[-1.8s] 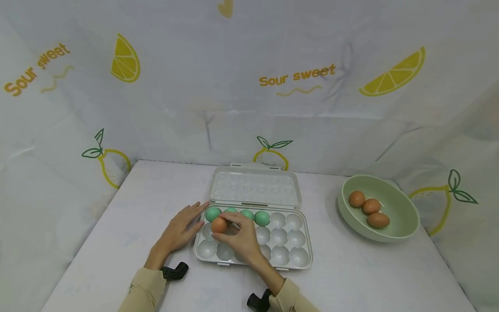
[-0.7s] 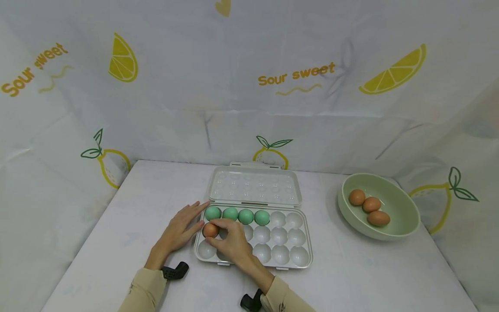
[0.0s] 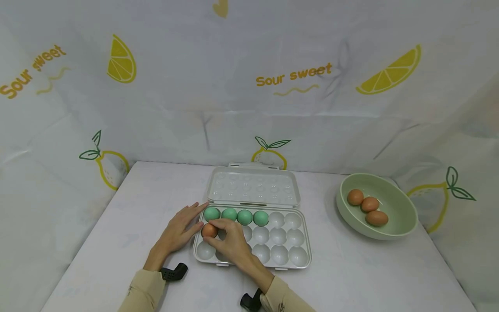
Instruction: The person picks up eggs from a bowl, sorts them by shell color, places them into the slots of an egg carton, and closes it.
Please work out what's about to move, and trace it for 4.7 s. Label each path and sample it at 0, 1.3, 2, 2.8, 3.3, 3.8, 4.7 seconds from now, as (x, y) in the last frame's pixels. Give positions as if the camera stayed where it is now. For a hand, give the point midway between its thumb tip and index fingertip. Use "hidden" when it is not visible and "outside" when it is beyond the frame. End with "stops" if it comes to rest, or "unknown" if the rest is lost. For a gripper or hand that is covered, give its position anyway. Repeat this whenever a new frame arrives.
brown egg: (355, 198) (355, 198) (355, 197) (351, 194) (349, 196) (349, 192) (333, 185)
right hand: (210, 231) (361, 191) (365, 194) (359, 194) (357, 196) (356, 191) (339, 183)

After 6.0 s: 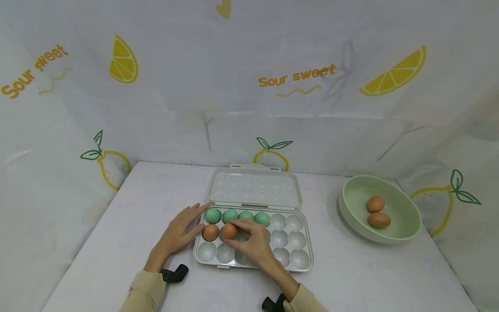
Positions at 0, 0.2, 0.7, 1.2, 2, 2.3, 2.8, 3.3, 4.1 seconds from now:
brown egg: (379, 220) (379, 220) (379, 220) (379, 220) (379, 220) (379, 220) (379, 220) (378, 219) (367, 215)
right hand: (232, 233) (231, 235) (231, 235) (244, 231) (342, 197) (366, 201) (383, 208) (388, 220) (376, 217)

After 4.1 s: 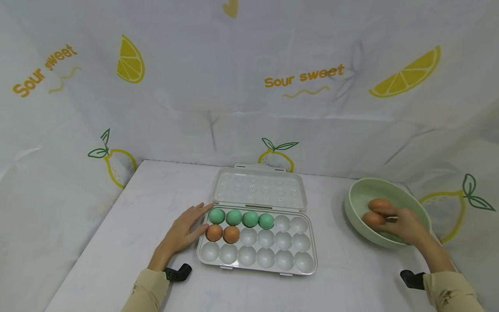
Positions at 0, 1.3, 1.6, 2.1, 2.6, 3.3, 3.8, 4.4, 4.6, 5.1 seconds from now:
brown egg: (374, 219) (317, 213) (294, 217) (266, 227) (252, 233) (249, 236) stops
right hand: (383, 222) (324, 214) (298, 219) (271, 228) (255, 235) (252, 238) (273, 226) (352, 201) (377, 200) (398, 204)

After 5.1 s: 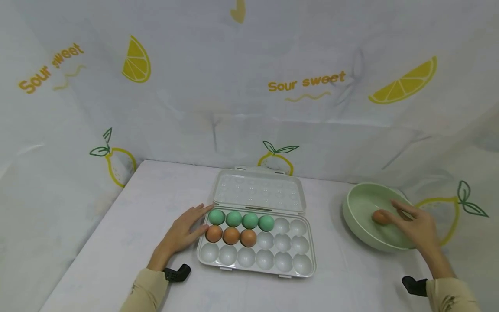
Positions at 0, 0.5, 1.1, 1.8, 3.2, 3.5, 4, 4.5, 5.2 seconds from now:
brown egg: (381, 218) (381, 218) (382, 216) (366, 212) (314, 209) (286, 225) (268, 237) stops
right hand: (395, 208) (394, 214) (389, 219) (372, 215) (318, 211) (291, 226) (271, 240) (269, 242) (316, 210)

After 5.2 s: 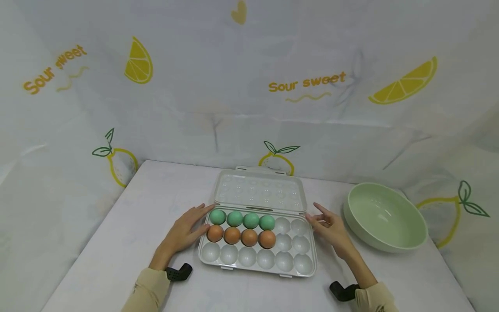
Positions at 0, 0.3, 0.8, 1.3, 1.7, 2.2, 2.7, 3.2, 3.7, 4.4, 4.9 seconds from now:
white plastic egg carton: (258, 222) (258, 222) (258, 222) (259, 222) (259, 216) (260, 225) (260, 235) (259, 241) stops
left hand: (216, 217) (216, 217) (213, 205) (218, 206) (218, 204) (215, 208) (211, 208) (220, 235) (235, 254) stops
right hand: (317, 210) (315, 215) (314, 215) (314, 215) (315, 213) (317, 215) (323, 221) (310, 248) (292, 265) (290, 269) (291, 269)

